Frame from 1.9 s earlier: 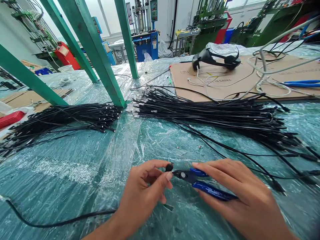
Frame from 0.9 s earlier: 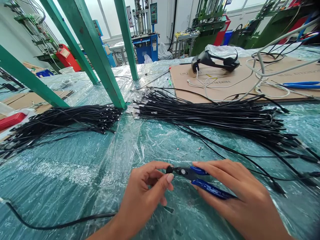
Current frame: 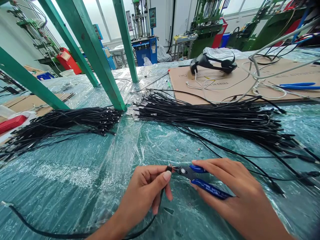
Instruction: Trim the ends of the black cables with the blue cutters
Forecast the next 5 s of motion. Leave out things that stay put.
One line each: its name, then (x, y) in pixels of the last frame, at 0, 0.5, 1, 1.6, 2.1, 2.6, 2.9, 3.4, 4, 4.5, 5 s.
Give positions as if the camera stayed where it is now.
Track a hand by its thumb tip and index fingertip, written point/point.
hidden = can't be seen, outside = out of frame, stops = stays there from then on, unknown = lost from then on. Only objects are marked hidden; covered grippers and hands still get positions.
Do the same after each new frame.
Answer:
blue-handled cutters: (198, 177) (198, 178) (198, 179) (198, 179) (198, 179) (198, 179) (198, 185) (198, 179) stops
black cable: (87, 235) (88, 235) (88, 234) (88, 234) (89, 233) (89, 233) (89, 233) (90, 232) (89, 230) stops
left hand: (173, 168)/(178, 188) (174, 170)/(183, 172) (174, 171)/(183, 175) (175, 171)/(183, 169) (175, 171)/(182, 167) (177, 173)/(181, 167) (175, 171)/(178, 167) (175, 173)/(177, 169) (175, 173)/(177, 168) (176, 173)/(175, 169) (176, 175)/(174, 170)

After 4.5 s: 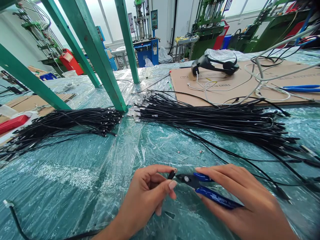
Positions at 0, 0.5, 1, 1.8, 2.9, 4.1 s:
black cable: (89, 233) (90, 233) (90, 238) (135, 235) (142, 235) (141, 233)
left hand: (177, 176)/(177, 172) (178, 178)/(176, 173) (175, 171)/(180, 173) (176, 172)/(185, 172) (175, 169)/(175, 180) (175, 175)/(176, 188)

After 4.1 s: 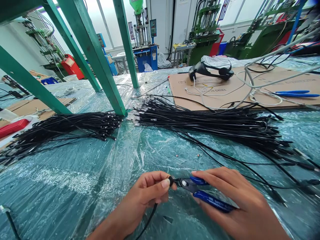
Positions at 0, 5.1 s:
black cable: (139, 237) (4, 137)
left hand: (172, 178)/(174, 192) (115, 114)/(114, 113)

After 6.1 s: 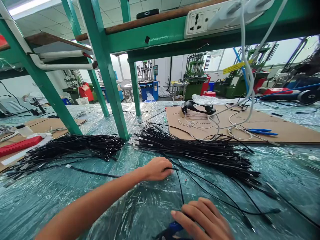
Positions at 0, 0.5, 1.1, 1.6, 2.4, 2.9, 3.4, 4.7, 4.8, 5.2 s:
blue-handled cutters: hidden (173, 232) (185, 209) (184, 200) (181, 205) (172, 221) (166, 221) (171, 236) (172, 237) (168, 234)
black cable: (119, 177) (114, 171) (111, 196) (112, 211) (102, 214) (107, 169) stops
black cable: hidden hidden hidden hidden outside outside outside (137, 161) (124, 155) (144, 172)
left hand: (172, 172)/(171, 169) (182, 153)/(180, 151) (157, 177)/(161, 182) (163, 190)/(165, 191) (155, 178)/(155, 182) (163, 139)/(163, 132) (263, 180)/(263, 175) unknown

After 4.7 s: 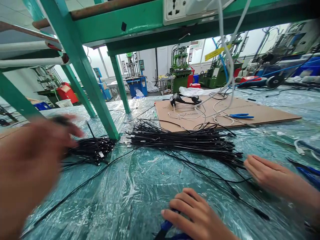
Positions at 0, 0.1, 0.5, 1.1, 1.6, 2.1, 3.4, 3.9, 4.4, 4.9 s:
blue-handled cutters: (169, 231) (170, 231) (166, 228) (165, 228) (171, 223) (177, 200) (176, 206) (177, 207) (177, 202) (177, 206)
black cable: (127, 161) (112, 158) (137, 171) (135, 174) (134, 178) (135, 186) stops
right hand: outside/(164, 213) outside/(165, 214) outside/(164, 211) (168, 232)/(163, 210) (171, 219)/(165, 202) (177, 200)/(174, 189) (180, 202)/(173, 192) (181, 205)/(173, 193) (181, 200)/(175, 190) (181, 202)/(173, 191)

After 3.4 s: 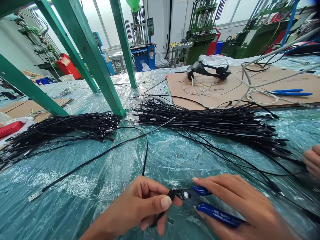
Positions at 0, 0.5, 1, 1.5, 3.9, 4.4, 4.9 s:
blue-handled cutters: (202, 201) (201, 201) (203, 197) (202, 201) (200, 199) (196, 194) (196, 195)
black cable: (144, 170) (143, 170) (143, 170) (143, 170) (136, 166) (133, 174) (132, 176)
left hand: (172, 196)/(184, 206) (173, 197)/(183, 208) (172, 191)/(183, 204) (174, 196)/(184, 206) (164, 181)/(158, 185) (169, 190)/(162, 191) (172, 193)/(164, 193)
right hand: (206, 197)/(197, 184) (206, 199)/(197, 185) (208, 195)/(199, 181) (207, 196)/(197, 183) (206, 196)/(197, 182) (199, 191)/(191, 178) (198, 193)/(191, 180)

